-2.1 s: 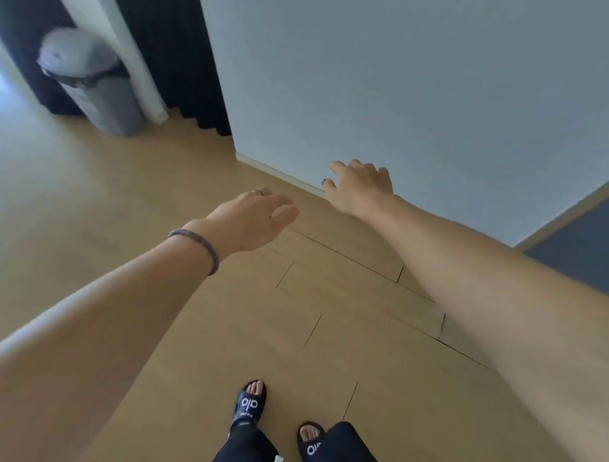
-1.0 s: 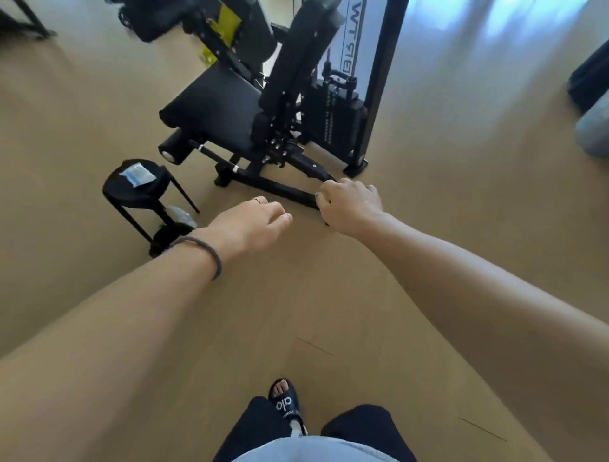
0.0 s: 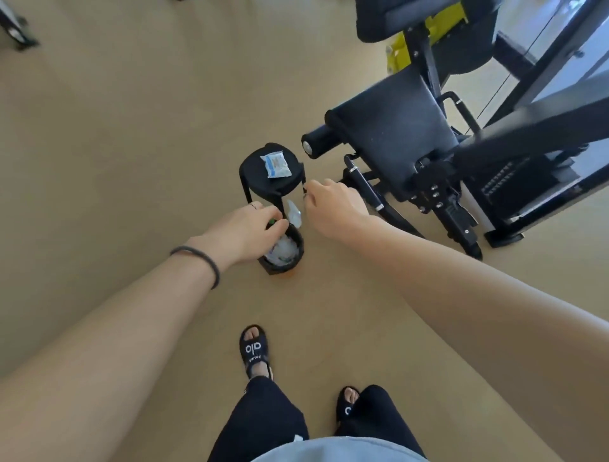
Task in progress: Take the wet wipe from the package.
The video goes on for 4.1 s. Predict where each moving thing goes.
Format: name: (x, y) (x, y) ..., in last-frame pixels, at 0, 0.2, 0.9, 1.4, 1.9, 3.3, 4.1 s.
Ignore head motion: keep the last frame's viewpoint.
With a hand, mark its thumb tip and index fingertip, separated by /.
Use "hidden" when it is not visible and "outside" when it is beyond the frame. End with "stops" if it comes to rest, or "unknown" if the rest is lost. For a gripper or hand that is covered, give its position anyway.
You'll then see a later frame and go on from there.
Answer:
left hand: (284, 218)/(281, 221) (251, 180)/(252, 183) (259, 140)/(261, 143) (273, 167)/(274, 161) (279, 168)/(275, 163) (277, 160)/(275, 163) (275, 161)/(278, 162)
right hand: (308, 191)/(310, 193) (275, 167)/(278, 167) (278, 143)/(281, 146) (279, 165)/(279, 169) (279, 171)/(284, 168) stops

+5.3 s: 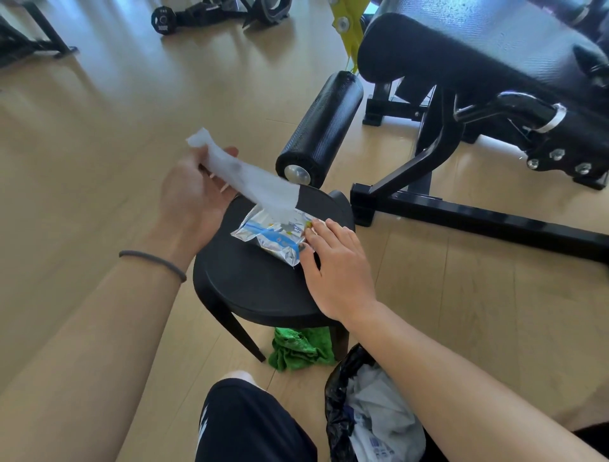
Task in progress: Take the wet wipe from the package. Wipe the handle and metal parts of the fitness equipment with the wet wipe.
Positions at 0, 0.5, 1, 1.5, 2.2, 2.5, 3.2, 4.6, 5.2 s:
white wet wipe: (245, 175) (248, 275) (240, 284) (244, 284) (278, 54) hidden hidden hidden hidden
white and blue wet wipe package: (275, 230) (289, 230) (289, 230) (289, 227) (287, 241) stops
left hand: (212, 143)/(221, 144) (284, 219)/(288, 222) (296, 229)/(304, 228) (303, 229)/(306, 233) (297, 7)/(283, 19) unknown
right hand: (306, 243)/(308, 227) (307, 243)/(308, 226) (308, 242)/(310, 220) (307, 243)/(306, 222) outside/(311, 40) unknown

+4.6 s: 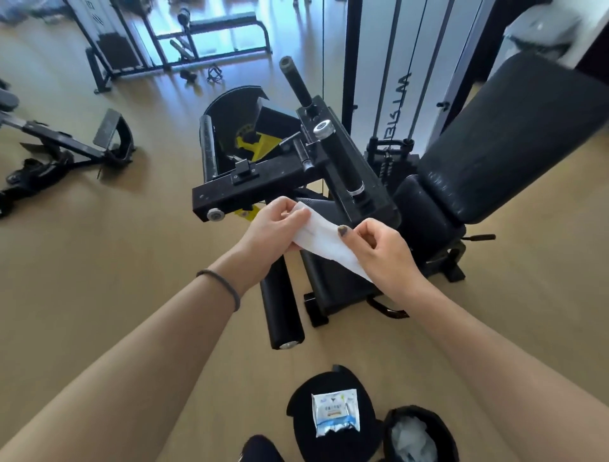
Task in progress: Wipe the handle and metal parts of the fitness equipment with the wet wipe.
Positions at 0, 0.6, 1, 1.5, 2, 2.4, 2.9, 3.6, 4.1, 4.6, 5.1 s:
white wet wipe: (327, 240) (325, 153) (329, 149) (312, 154) (331, 184) (324, 178) (325, 180) (368, 197) (386, 192) (375, 193) (364, 201)
left hand: (305, 211)/(305, 218) (313, 143)/(309, 149) (327, 142)/(321, 132) (319, 100)/(324, 114) (343, 114)/(351, 134) (342, 116)/(359, 135) (343, 118)/(358, 138) (341, 114)/(354, 139) (340, 114)/(352, 138) (338, 120)/(344, 145) (340, 122)/(341, 148)
right hand: (341, 226)/(355, 249) (351, 115)/(353, 142) (356, 122)/(347, 146) (311, 149)/(322, 143) (341, 165)/(344, 180) (336, 153)/(341, 163) (336, 158)/(340, 166) (339, 217)/(378, 201) (342, 210)/(393, 199) (335, 196)/(388, 199) (365, 188)/(387, 191)

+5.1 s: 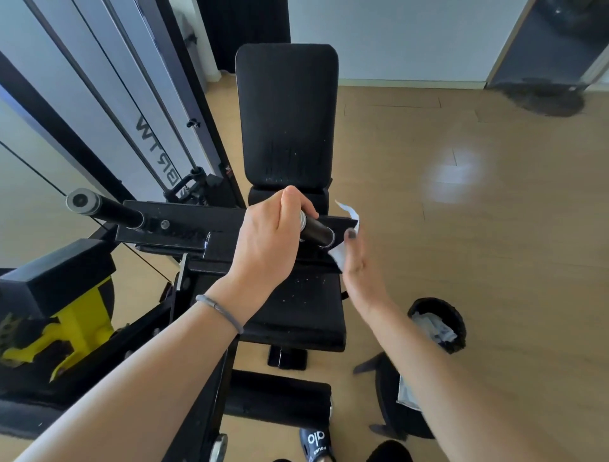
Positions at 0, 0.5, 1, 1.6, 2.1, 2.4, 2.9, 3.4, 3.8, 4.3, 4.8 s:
white wet wipe: (346, 238) (344, 235) (326, 218) (343, 226) (336, 256) (332, 252) (335, 251) (334, 251) (321, 216) (364, 213) (357, 227)
right hand: (346, 228)/(343, 213) (343, 226)/(339, 217) (345, 245)/(331, 224) (367, 226)/(341, 219) (303, 287)/(300, 252) (292, 273)/(287, 236) (298, 276)/(287, 241) (357, 273)/(342, 247) (328, 196)/(305, 210) (348, 237)/(357, 216) (343, 270)/(353, 238)

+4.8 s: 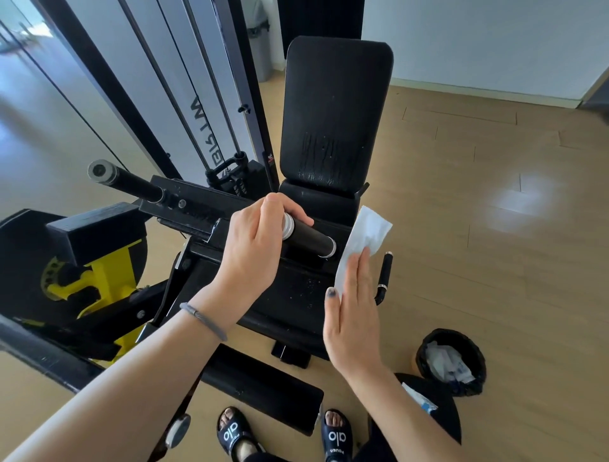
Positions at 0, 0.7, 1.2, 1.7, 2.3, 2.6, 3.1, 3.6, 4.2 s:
white wet wipe: (362, 243) (354, 250) (302, 224) (285, 234) (302, 261) (283, 259) (272, 236) (251, 221) (267, 226)
left hand: (269, 202)/(306, 223) (270, 201)/(306, 219) (272, 196)/(297, 188) (267, 191)/(297, 184) (267, 192)/(300, 185) (264, 187)/(289, 189) (266, 215)/(281, 221) (227, 206)/(233, 211) (261, 221)/(252, 230)
right hand: (336, 284)/(357, 253) (360, 248)/(356, 233) (305, 230)/(293, 219) (296, 196)/(270, 234) (330, 208)/(316, 252) (309, 199)/(281, 239) (300, 193)/(262, 220) (311, 187)/(269, 218) (311, 196)/(281, 230)

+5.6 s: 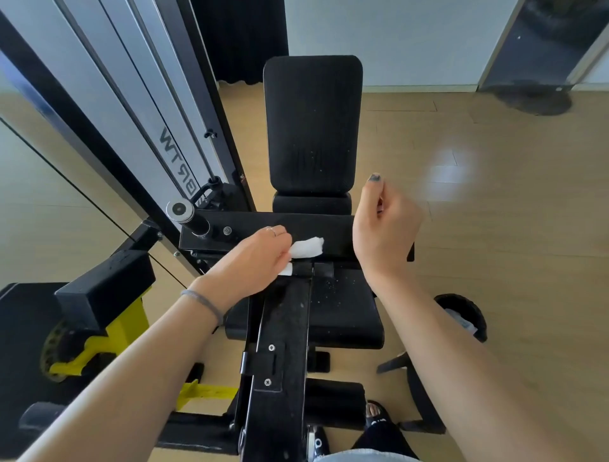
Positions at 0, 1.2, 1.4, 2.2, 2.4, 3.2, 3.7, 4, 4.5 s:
white wet wipe: (301, 251) (286, 281) (328, 292) (279, 277) (290, 287) (294, 283) (289, 281) (292, 282) (285, 256)
left hand: (289, 251)/(282, 258) (269, 273)/(271, 263) (314, 275)/(319, 265) (259, 268)/(273, 260) (280, 273)/(292, 258) (273, 278)/(286, 263) (269, 278)/(285, 261) (280, 273)/(288, 258) (267, 240)/(274, 242)
right hand: (378, 176)/(377, 212) (378, 178)/(373, 214) (380, 178)/(374, 213) (379, 181)/(373, 214) (380, 181)/(376, 214) (377, 179)/(374, 215) (361, 212)/(352, 197) (317, 241)/(316, 260) (308, 235)/(319, 243)

